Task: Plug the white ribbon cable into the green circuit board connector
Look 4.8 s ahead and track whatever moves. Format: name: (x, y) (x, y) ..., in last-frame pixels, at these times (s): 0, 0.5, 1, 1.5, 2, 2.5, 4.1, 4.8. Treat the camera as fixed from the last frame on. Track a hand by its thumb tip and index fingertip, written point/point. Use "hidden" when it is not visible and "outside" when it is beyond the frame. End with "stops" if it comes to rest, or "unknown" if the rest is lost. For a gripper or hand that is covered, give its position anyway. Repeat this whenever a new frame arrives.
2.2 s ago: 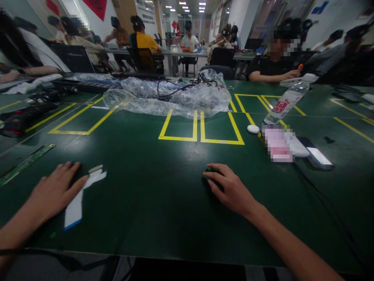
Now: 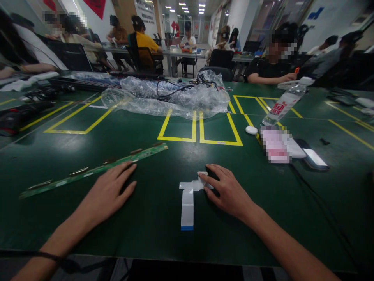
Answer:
white ribbon cable with blue tip: (188, 197) (193, 200) (183, 197) (183, 196) (182, 197) (182, 195) (89, 194) (188, 200)
long green circuit board: (99, 169) (176, 164) (174, 165) (174, 165) (174, 166) (174, 166) (37, 160) (37, 160)
left hand: (135, 183)/(135, 166) (191, 190)/(200, 176) (191, 173)/(194, 168) (191, 172)/(194, 171) (191, 173)/(194, 171) (192, 172)/(194, 171) (99, 171)/(108, 162) (197, 178)/(201, 170)

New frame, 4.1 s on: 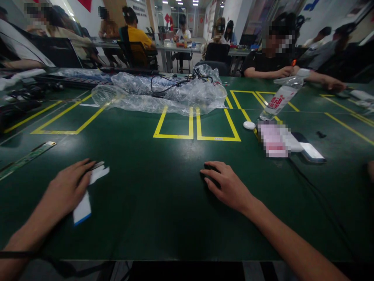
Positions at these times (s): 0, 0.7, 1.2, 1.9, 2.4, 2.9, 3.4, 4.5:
white ribbon cable with blue tip: (84, 196) (187, 199) (186, 192) (188, 197) (189, 196) (187, 195) stops
long green circuit board: (23, 161) (23, 161) (23, 161) (111, 169) (170, 164) stops
left hand: (93, 172)/(103, 162) (195, 176)/(200, 167) unknown
right hand: (209, 180)/(201, 171) (206, 184)/(198, 172) (205, 185)/(198, 169) (205, 186)/(197, 173) (203, 188)/(196, 172) (203, 186)/(195, 170) (203, 186)/(196, 171) (204, 182)/(196, 170)

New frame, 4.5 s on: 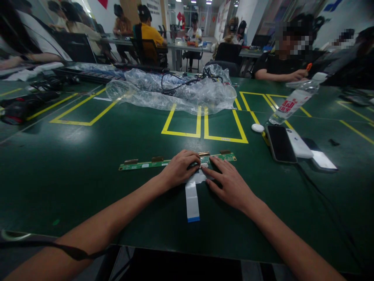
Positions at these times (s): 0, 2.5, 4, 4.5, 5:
white ribbon cable with blue tip: (192, 190) (71, 181) (194, 202) (189, 206) (189, 204)
long green circuit board: (178, 162) (33, 158) hidden (171, 163) (183, 165)
left hand: (199, 167)/(201, 165) (83, 164)/(80, 153) unknown
right hand: (209, 180)/(201, 168) (225, 201)/(218, 189) (203, 205)/(201, 184) (200, 208)/(196, 188) (198, 208)/(194, 189)

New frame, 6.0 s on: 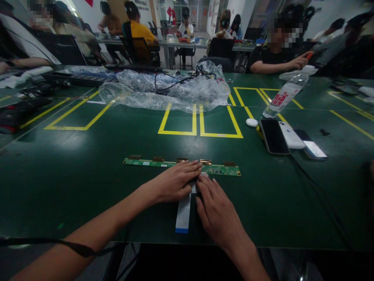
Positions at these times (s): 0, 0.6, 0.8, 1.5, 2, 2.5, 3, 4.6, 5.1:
white ribbon cable with blue tip: (185, 202) (184, 203) (185, 203) (185, 201) (186, 198) (185, 197) (185, 198) (129, 191) (103, 190)
long green circuit board: (181, 166) (181, 166) (181, 166) (180, 166) (181, 166) (182, 165) (182, 165) (127, 159) (84, 158)
left hand: (190, 185)/(206, 170) (190, 183)/(205, 170) (190, 184)/(206, 170) (190, 184)/(204, 171) (192, 176)/(200, 170) (194, 177)/(198, 172) (195, 176)/(197, 173) (143, 169)/(147, 161) unknown
right hand: (198, 198)/(194, 181) (197, 199)/(193, 181) (197, 199)/(192, 181) (195, 195)/(191, 182) (218, 183)/(210, 175) (209, 175)/(203, 168) (209, 175)/(204, 170) (219, 167)/(212, 163) (218, 167)/(210, 164)

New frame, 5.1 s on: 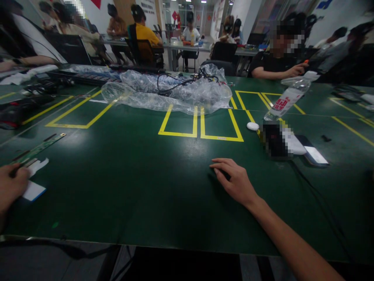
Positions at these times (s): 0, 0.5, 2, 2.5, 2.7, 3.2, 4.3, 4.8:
white ribbon cable with blue tip: (101, 189) (73, 187) (177, 188) (179, 195) (178, 192) (184, 189) (181, 192) (128, 186)
long green circuit board: (83, 156) (29, 153) (65, 170) (182, 159) (183, 159) (182, 159) (178, 160) (100, 158)
right hand: (217, 171)/(210, 167) (215, 172)/(207, 169) (205, 183)/(198, 168) (205, 185)/(198, 171) (206, 183)/(200, 170) (207, 180)/(202, 169) (211, 179)/(203, 165) (211, 177)/(204, 168)

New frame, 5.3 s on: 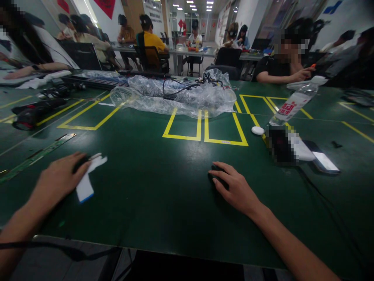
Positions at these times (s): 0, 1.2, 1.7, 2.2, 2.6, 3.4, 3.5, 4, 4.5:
white ribbon cable with blue tip: (84, 180) (187, 195) (187, 197) (187, 194) (187, 193) (170, 195) (151, 193) (127, 188) (105, 182)
long green circuit board: (39, 155) hidden (149, 159) (188, 163) (187, 163) (162, 164) (141, 166) (96, 159) (48, 152)
right hand: (216, 180)/(208, 172) (213, 186)/(206, 173) (212, 187)/(205, 174) (212, 186)/(205, 173) (212, 185)/(205, 173) (216, 182)/(209, 169) stops

